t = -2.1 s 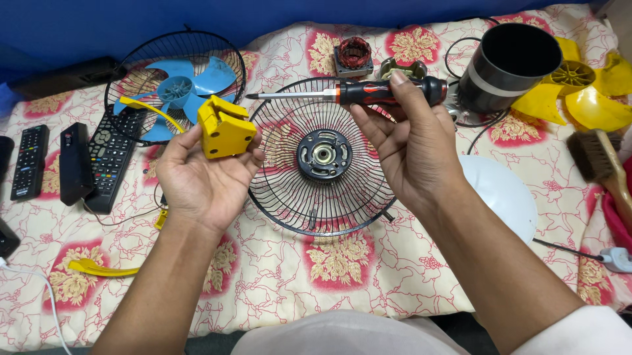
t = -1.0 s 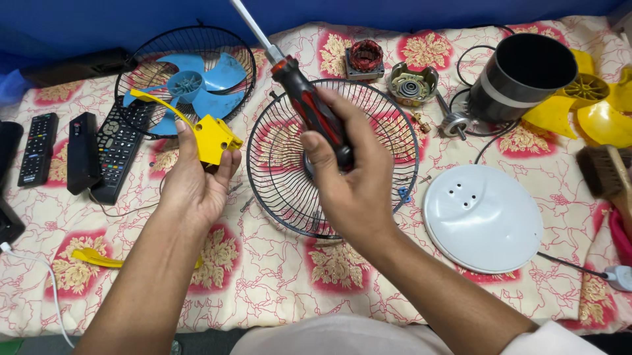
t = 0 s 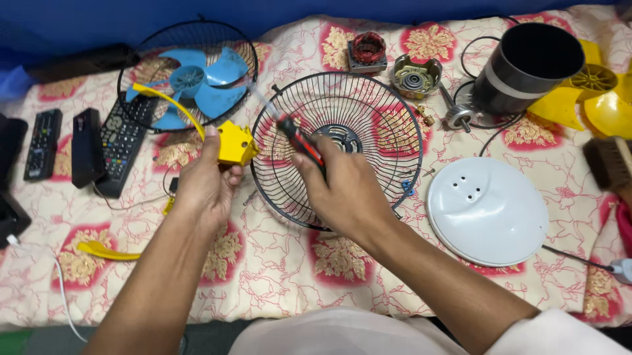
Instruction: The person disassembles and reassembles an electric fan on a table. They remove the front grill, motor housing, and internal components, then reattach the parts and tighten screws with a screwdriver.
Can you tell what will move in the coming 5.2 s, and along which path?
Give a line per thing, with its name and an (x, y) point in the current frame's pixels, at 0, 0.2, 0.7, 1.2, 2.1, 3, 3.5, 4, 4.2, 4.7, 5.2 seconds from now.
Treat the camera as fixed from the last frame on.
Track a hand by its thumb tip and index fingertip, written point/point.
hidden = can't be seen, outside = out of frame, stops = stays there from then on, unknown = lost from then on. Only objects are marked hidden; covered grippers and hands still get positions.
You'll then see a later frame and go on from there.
red and black screwdriver: (292, 133) (328, 80) (324, 76) (313, 105) (260, 147) (275, 132) (291, 124) (294, 145) (295, 139) (290, 134) (365, 124)
yellow plastic joint housing: (235, 144) (232, 139) (232, 127) (224, 122) (166, 127) (187, 130) (201, 124) (213, 110) (208, 111) (213, 115) (234, 130)
left hand: (210, 131)/(231, 146) (202, 127)/(226, 138) (203, 115)/(229, 126) (192, 118)/(222, 117) (142, 113)/(195, 111) (164, 91)/(203, 110) (180, 92)/(226, 112) (236, 118)/(202, 92) (233, 120)/(194, 94) (239, 129)/(198, 96) (245, 127)/(220, 113)
right hand: (295, 159)/(303, 144) (302, 145)/(313, 129) (323, 145)/(333, 116) (320, 142)/(326, 144) (297, 184)/(293, 144) (304, 168)/(294, 127) (317, 141)/(309, 147) (303, 170)/(313, 150) (307, 168)/(317, 147) (303, 163)/(311, 145) (369, 147)/(379, 135)

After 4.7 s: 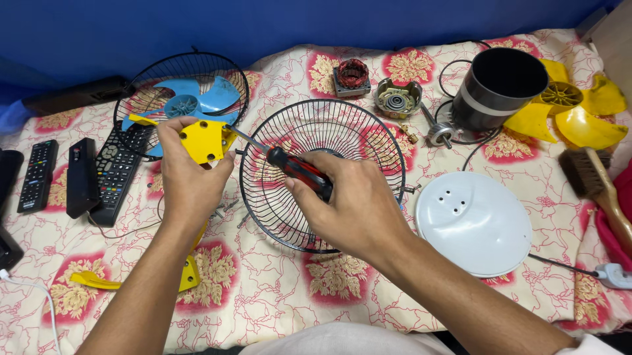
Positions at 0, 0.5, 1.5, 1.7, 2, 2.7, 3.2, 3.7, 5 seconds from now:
red and black screwdriver: (279, 158) (352, 145) (409, 165) (408, 169) (406, 169) (401, 170) (395, 172) stops
yellow plastic joint housing: (206, 141) (228, 155) (272, 158) (278, 153) (289, 159) (301, 163) (286, 178) (280, 176) (278, 169)
left hand: (232, 154)/(192, 124) (238, 151)/(213, 139) (278, 151)/(271, 145) (298, 161)/(269, 136) (310, 178)/(287, 135) (319, 180)/(305, 141) (306, 197)/(280, 161) (293, 195)/(270, 153) (289, 182)/(270, 166)
right hand: (294, 184)/(301, 166) (358, 166)/(367, 154) (416, 192)/(424, 166) (414, 196)/(423, 166) (361, 156)/(366, 136) (322, 160)/(316, 147) (310, 179)/(314, 162) (310, 177)/(328, 141) (307, 162)/(306, 162)

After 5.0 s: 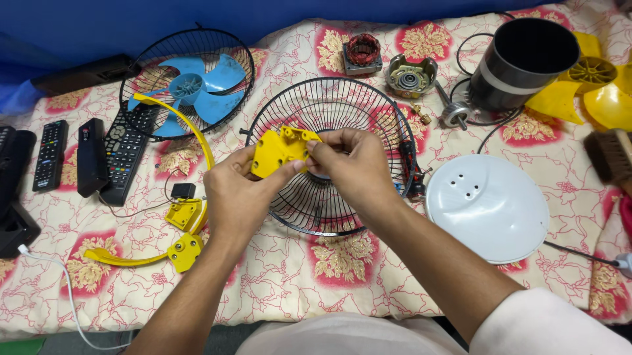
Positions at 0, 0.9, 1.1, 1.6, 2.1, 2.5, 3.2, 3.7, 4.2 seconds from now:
yellow plastic joint housing: (283, 151) (179, 174) (186, 168) (191, 172) (172, 173) stops
left hand: (295, 164)/(277, 148) (196, 176)/(155, 175) (204, 170)/(166, 170) (199, 174)/(146, 172) (275, 224)/(230, 211) (330, 240)/(293, 218) (384, 230)/(349, 205) (391, 201)/(360, 173) (410, 193)/(378, 164)
right hand: (314, 144)/(313, 144) (313, 149)/(315, 139) (329, 143)/(331, 136) (365, 143)/(368, 135) (406, 153)/(399, 142) (439, 163)/(427, 157) (460, 147)/(445, 143) (474, 142)/(459, 137) (490, 133)/(473, 131)

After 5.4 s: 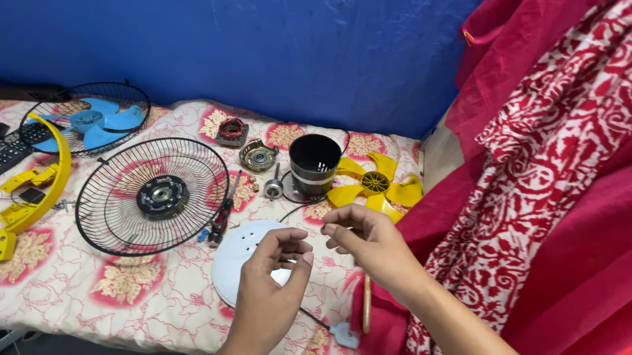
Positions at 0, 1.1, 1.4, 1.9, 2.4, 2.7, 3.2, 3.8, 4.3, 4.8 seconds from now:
left hand: (309, 257)/(305, 238) (571, 329)/(568, 319) (504, 284)/(495, 273) (452, 301)/(444, 290) (459, 280)/(451, 271) (456, 286)/(447, 274) (470, 291)/(454, 272) (528, 292)/(516, 284) (546, 288)/(536, 282) (568, 296)/(559, 290)
right hand: (327, 227)/(323, 222) (568, 284)/(546, 276) (507, 248)/(498, 251) (469, 277)/(463, 273) (516, 281)/(508, 274) (504, 294)/(502, 291) (540, 287)/(536, 284) outside outside outside

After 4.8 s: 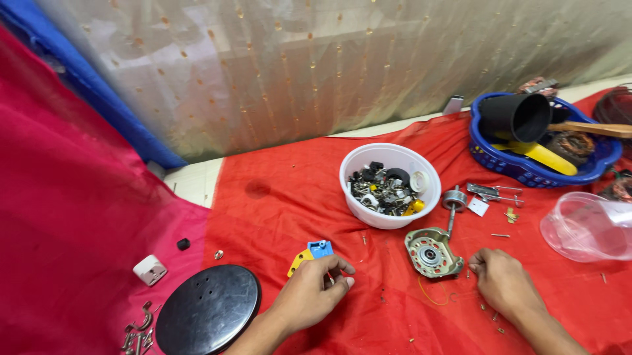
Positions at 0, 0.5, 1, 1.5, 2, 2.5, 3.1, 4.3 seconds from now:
metal motor end cover: (433, 253) (433, 253) (433, 253) (433, 253) (433, 253) (433, 253) (433, 253) (487, 207)
long steel bolt: hidden (501, 329) (491, 322) (384, 297) hidden hidden hidden (290, 280)
steel bolt: (505, 278) (519, 287) (529, 289) (541, 291) hidden hidden (357, 290) hidden
left hand: (350, 281)/(349, 274) (362, 286)/(361, 280) (373, 293)/(373, 287) (384, 286)/(398, 294) (378, 283)/(383, 284) (364, 274)/(373, 279) (360, 275)/(374, 274) (303, 257)/(319, 264)
right hand: (479, 263)/(481, 263) (493, 316)/(514, 318) (490, 310)/(496, 303) (400, 280)/(400, 274) (536, 296)/(544, 284) (545, 295)/(551, 301) (369, 270)/(370, 267) (502, 221)/(509, 230)

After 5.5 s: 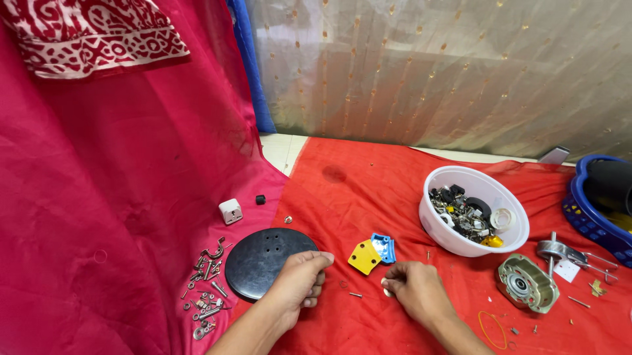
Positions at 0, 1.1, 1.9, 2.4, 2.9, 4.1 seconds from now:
black round fan base: (269, 262) (269, 262) (269, 262) (275, 261) (322, 249) (343, 244)
yellow plastic cover plate: (364, 257) (359, 251) (374, 250) (385, 249) stops
blue plastic cover plate: (383, 248) (380, 244) (413, 238) stops
left hand: (330, 258)/(328, 263) (329, 268)/(338, 261) (273, 252)/(280, 243) (249, 290)/(251, 268) (258, 293)/(259, 274) (196, 279)/(200, 264)
right hand: (385, 279)/(390, 280) (372, 267)/(384, 252) (348, 241)/(355, 222) (301, 271)/(315, 220) (354, 227)/(352, 222) (254, 254)/(246, 250)

